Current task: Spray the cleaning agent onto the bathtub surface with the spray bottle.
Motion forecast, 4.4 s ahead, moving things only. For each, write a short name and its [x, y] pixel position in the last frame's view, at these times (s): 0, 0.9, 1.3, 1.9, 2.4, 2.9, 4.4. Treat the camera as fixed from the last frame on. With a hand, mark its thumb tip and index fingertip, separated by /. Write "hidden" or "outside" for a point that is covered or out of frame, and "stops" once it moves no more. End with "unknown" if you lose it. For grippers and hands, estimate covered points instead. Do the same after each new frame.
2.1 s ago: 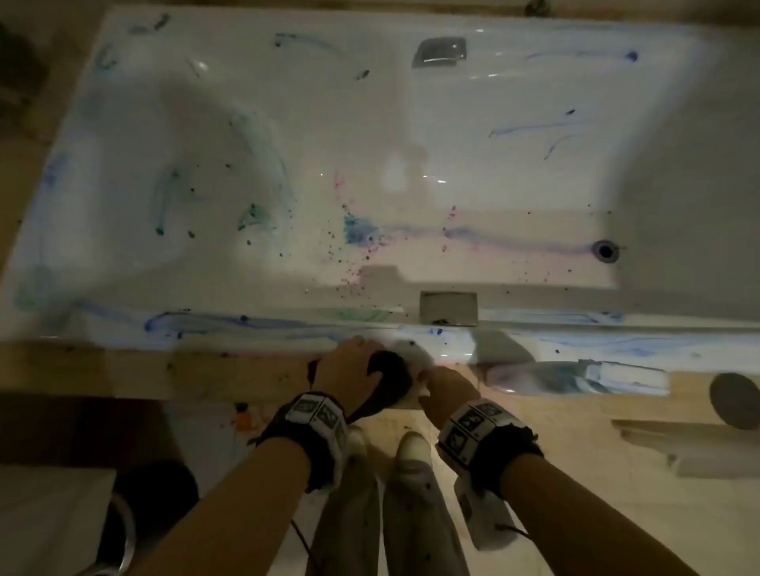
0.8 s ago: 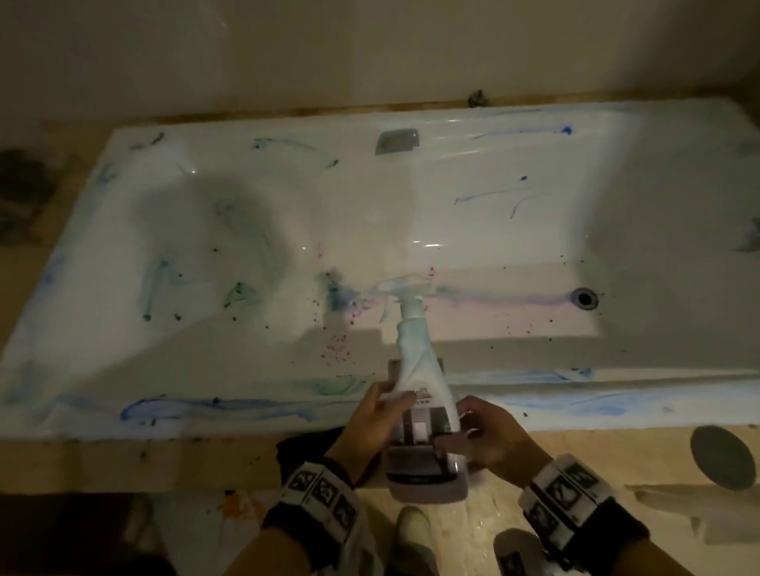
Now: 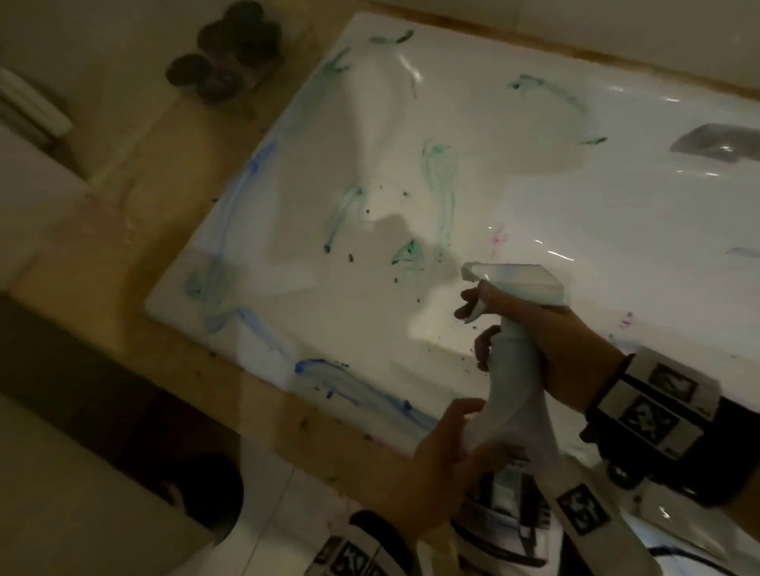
white spray bottle: [517, 416] [276, 274] [278, 269] [275, 249] [280, 218] [313, 204] [390, 112]
left hand: [505, 437]/[497, 403] [259, 342]/[236, 320] [256, 337]/[237, 325] [241, 340]/[232, 323] [249, 327]/[250, 331] [227, 270]/[225, 269] [242, 265]/[221, 243]
right hand: [482, 285]/[466, 301] [228, 284]/[248, 277] [230, 281]/[247, 277] [217, 253]/[244, 252] [240, 223]/[254, 224] [265, 205]/[289, 202] [350, 60]/[367, 70]

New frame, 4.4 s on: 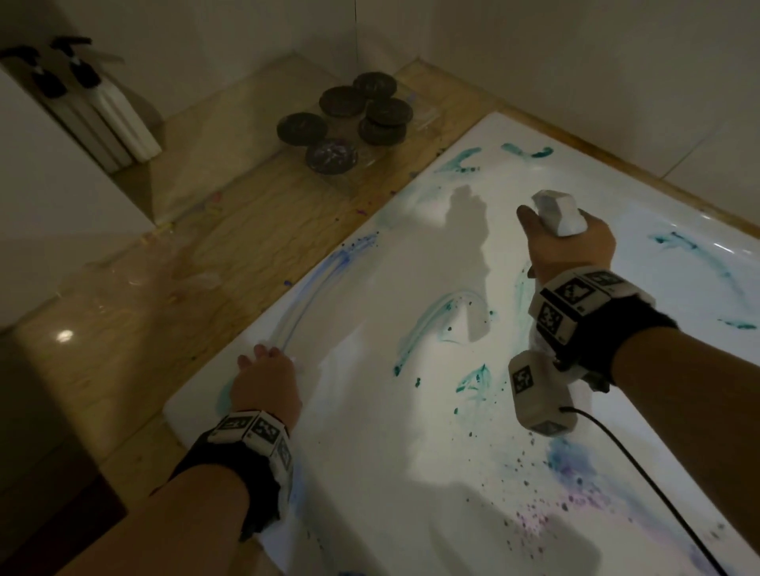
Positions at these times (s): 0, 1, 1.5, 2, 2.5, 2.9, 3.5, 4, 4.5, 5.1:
white spray bottle: [556, 279] [591, 249] [606, 300] [594, 338] [561, 362] [541, 392] [511, 415] [482, 432] outside outside
left hand: [295, 385]/[277, 346] [300, 388]/[278, 345] [303, 393]/[278, 350] [304, 393]/[276, 347] [304, 390]/[277, 349] [305, 392]/[275, 351] [305, 393]/[274, 356] [306, 397]/[273, 350] [302, 528]/[275, 464] outside/[319, 509]
right hand: [517, 200]/[528, 212] [602, 115]/[595, 139] [623, 157]/[617, 182] [581, 221]/[582, 238] [522, 259]/[519, 265] [493, 288]/[491, 304] [446, 335]/[449, 349] [407, 393]/[413, 377] outside outside

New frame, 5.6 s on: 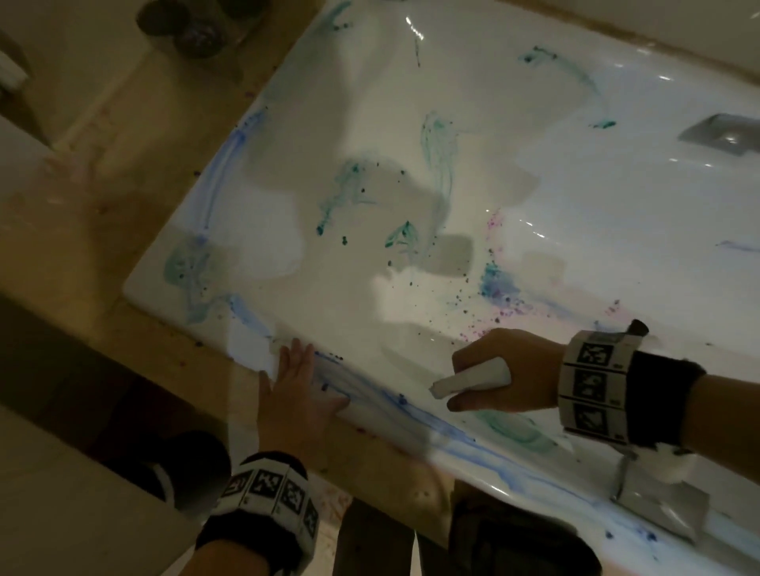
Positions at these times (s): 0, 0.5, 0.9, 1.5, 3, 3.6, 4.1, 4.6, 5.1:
white spray bottle: [505, 382] [614, 491] [526, 565] outside outside outside outside outside outside
left hand: [346, 384]/[305, 333] [415, 445]/[407, 378] [434, 475]/[447, 423] [541, 505]/[552, 459] outside outside outside outside outside
right hand: [440, 403]/[462, 392] [537, 444]/[540, 414] [484, 515]/[485, 494] outside outside outside outside outside outside

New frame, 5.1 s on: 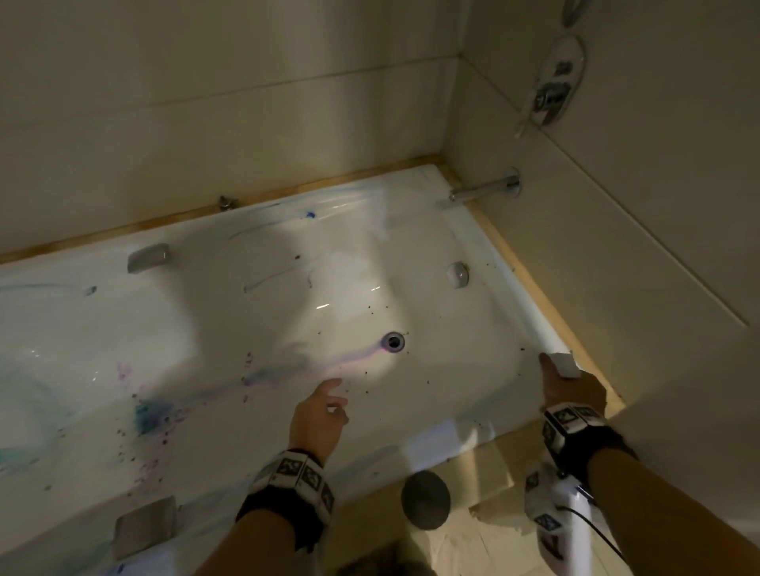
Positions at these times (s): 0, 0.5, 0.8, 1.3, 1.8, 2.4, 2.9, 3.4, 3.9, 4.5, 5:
white spray bottle: [563, 451] [535, 359] [513, 314] [449, 229] [437, 210] [365, 218] [298, 247] [282, 265] [287, 254] [292, 238] [261, 243]
left hand: [338, 413]/[343, 383] [360, 338]/[362, 314] [344, 316]/[348, 296] [329, 279]/[333, 262] [313, 291]/[317, 274] [270, 296]/[272, 280] [320, 250]/[288, 242] [294, 258]/[264, 242] [291, 211]/[278, 211] [305, 207]/[297, 206] [270, 216]/[260, 212]
right hand: [543, 351]/[546, 379] [514, 275]/[521, 285] [490, 245]/[495, 264] [419, 180]/[431, 190] [401, 146]/[410, 162] [321, 162]/[334, 173] [253, 199]/[278, 199] [291, 297]/[297, 276] [293, 297]/[301, 274] [371, 251]/[371, 237] [344, 230]/[344, 229]

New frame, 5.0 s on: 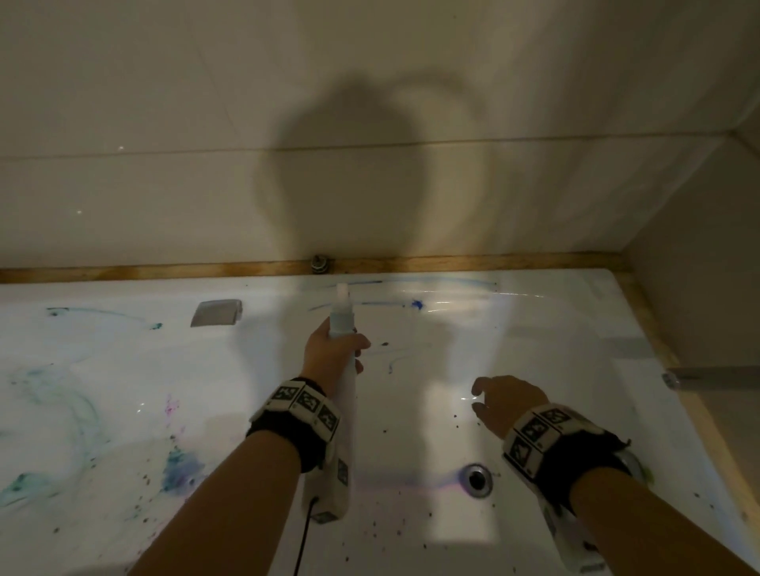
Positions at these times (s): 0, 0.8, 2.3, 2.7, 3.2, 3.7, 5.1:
white spray bottle: [343, 386] [157, 513] outside outside outside outside outside
left hand: [367, 344]/[355, 336] [198, 427]/[177, 423] outside outside outside outside outside
right hand: [473, 393]/[471, 382] [364, 471]/[371, 452] [47, 428]/[65, 431] [38, 439]/[53, 442] [31, 464]/[41, 465] outside/[13, 481] outside

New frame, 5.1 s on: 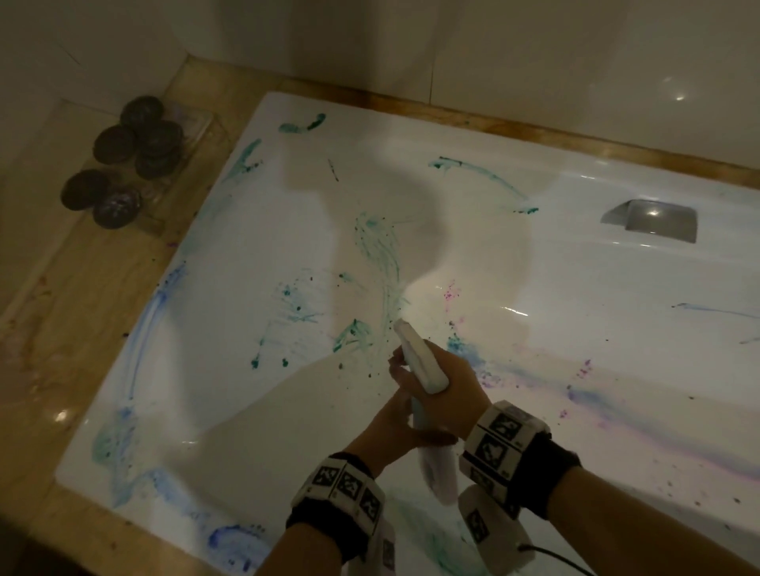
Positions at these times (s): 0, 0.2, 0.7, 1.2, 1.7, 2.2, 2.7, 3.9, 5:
white spray bottle: [430, 416] [454, 377] [497, 402] [506, 415] [518, 464] outside outside outside outside
left hand: [445, 437]/[427, 380] [398, 436]/[378, 396] [348, 394]/[350, 383] [355, 417]/[361, 406] [361, 432]/[370, 425] [370, 477]/[383, 471] [418, 542]/[430, 535] [588, 516]/[597, 515] outside
right hand: [394, 366]/[392, 353] [419, 324]/[433, 299] [453, 324]/[467, 330] [462, 345]/[472, 351] [457, 416]/[467, 408] [486, 551]/[498, 530] outside [744, 465]/outside outside

